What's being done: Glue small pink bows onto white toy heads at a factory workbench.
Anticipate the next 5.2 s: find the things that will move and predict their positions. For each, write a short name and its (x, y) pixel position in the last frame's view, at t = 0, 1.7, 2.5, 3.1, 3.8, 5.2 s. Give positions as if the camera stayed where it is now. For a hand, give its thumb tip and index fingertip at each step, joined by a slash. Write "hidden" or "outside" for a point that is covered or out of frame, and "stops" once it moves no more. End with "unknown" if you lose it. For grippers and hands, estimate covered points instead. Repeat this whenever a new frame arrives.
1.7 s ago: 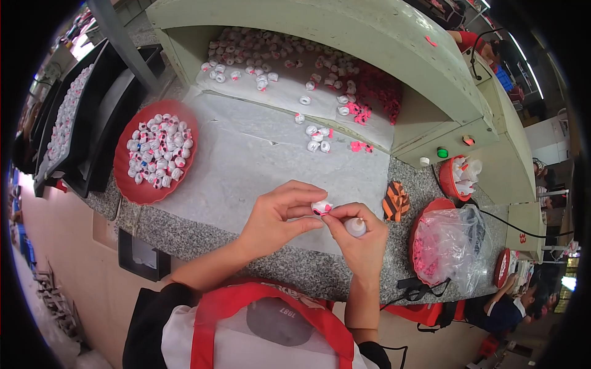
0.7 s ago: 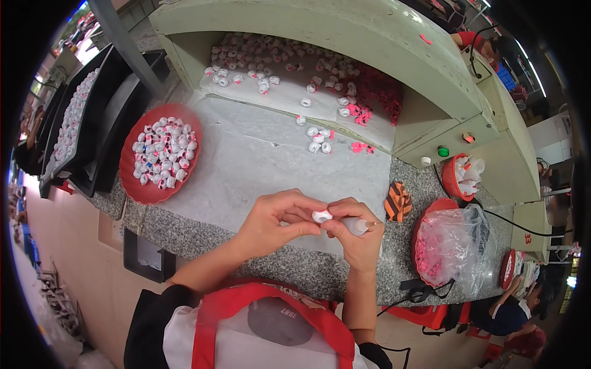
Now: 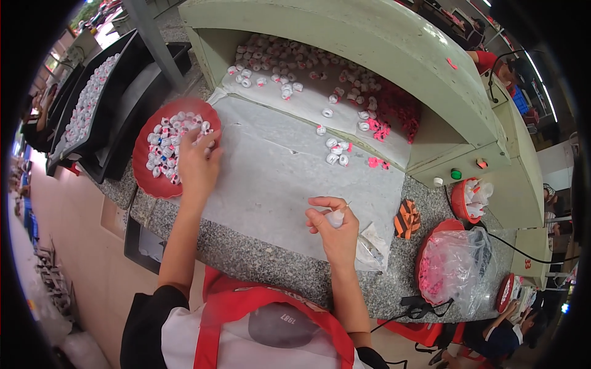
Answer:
translucent glue bottle: (335, 218) (369, 266) (368, 271) (374, 271) (380, 167) (361, 198)
white toy head: (320, 130) (335, 210) (333, 210) (334, 210) (321, 199) (332, 205)
small pink bow: hidden hidden hidden hidden (372, 160) (367, 192)
left hand: (226, 148)/(224, 133) (329, 223)/(338, 193) (324, 222)/(334, 192) (324, 221)/(334, 191) (312, 211)/(320, 188) (322, 214)/(329, 188)
right hand: (310, 211)/(316, 204) (356, 258)/(372, 248) (354, 264)/(367, 254) (361, 260)/(378, 252) (371, 169)/(379, 165) (354, 199)/(364, 196)

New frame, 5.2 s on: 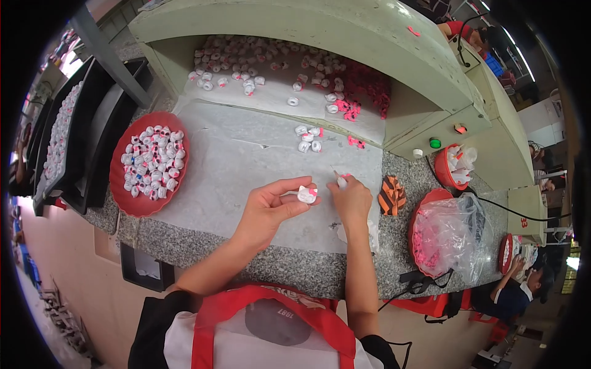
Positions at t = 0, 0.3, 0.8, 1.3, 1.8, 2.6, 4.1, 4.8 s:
translucent glue bottle: (343, 183) (363, 201) (350, 223) (350, 227) (346, 224) (306, 208) (357, 248) (357, 252)
white toy head: (307, 195) (303, 195) (312, 207) (316, 211) (314, 207) hidden hidden hidden
white toy head: (301, 130) (301, 130) (301, 130) (301, 130) (301, 130) (301, 130) (311, 197) (309, 200)
small pink bow: hidden (344, 190) (312, 215) (321, 213) (315, 205) hidden hidden hidden
left hand: (301, 205)/(305, 177) (301, 205)/(303, 180) (306, 216)/(317, 195) (310, 218)/(319, 198) (303, 210)/(305, 193) (219, 147)/(217, 132) (306, 209)/(309, 183) (304, 210)/(309, 183)
right hand: (336, 184)/(345, 180) (345, 199)/(348, 192) (322, 218)/(331, 213) (321, 219)/(327, 206) (314, 218)/(324, 201) (279, 208)/(283, 198) (345, 244)/(356, 231) (345, 243)/(358, 232)

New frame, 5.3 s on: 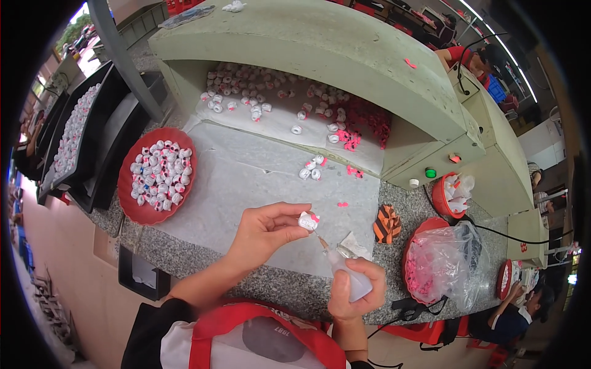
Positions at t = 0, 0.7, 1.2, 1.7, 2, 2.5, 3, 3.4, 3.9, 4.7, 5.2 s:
translucent glue bottle: (351, 278) (349, 274) (359, 269) (348, 200) (334, 202) (343, 212) (361, 227) (355, 248) (347, 248) (321, 253) (330, 243)
white toy head: (308, 220) (305, 220) (308, 224) (292, 214) (288, 211) (308, 212) (309, 220) (311, 214) (315, 230) (314, 241) (303, 232)
small pink bow: (343, 204) (343, 204) (343, 204) (342, 202) hidden hidden hidden (319, 230) (319, 232) hidden hidden
left hand: (303, 234)/(308, 207) (301, 234)/(304, 206) (302, 237)/(308, 211) (290, 227)/(294, 205) (284, 216)/(287, 198) (300, 216)/(304, 198) (301, 225)/(303, 208) (306, 226)/(310, 205) (307, 238)/(316, 219) (296, 224)/(301, 213) (293, 236)/(297, 225)
right hand: (336, 273)/(348, 262) (337, 267)/(352, 258) (351, 259)/(359, 245) (339, 206)/(350, 200) (336, 208)/(339, 207) (340, 217)/(342, 213) (353, 222)/(355, 220) (328, 237)/(334, 230) (320, 237)/(329, 229) (314, 241)/(319, 232) (300, 236)/(305, 233)

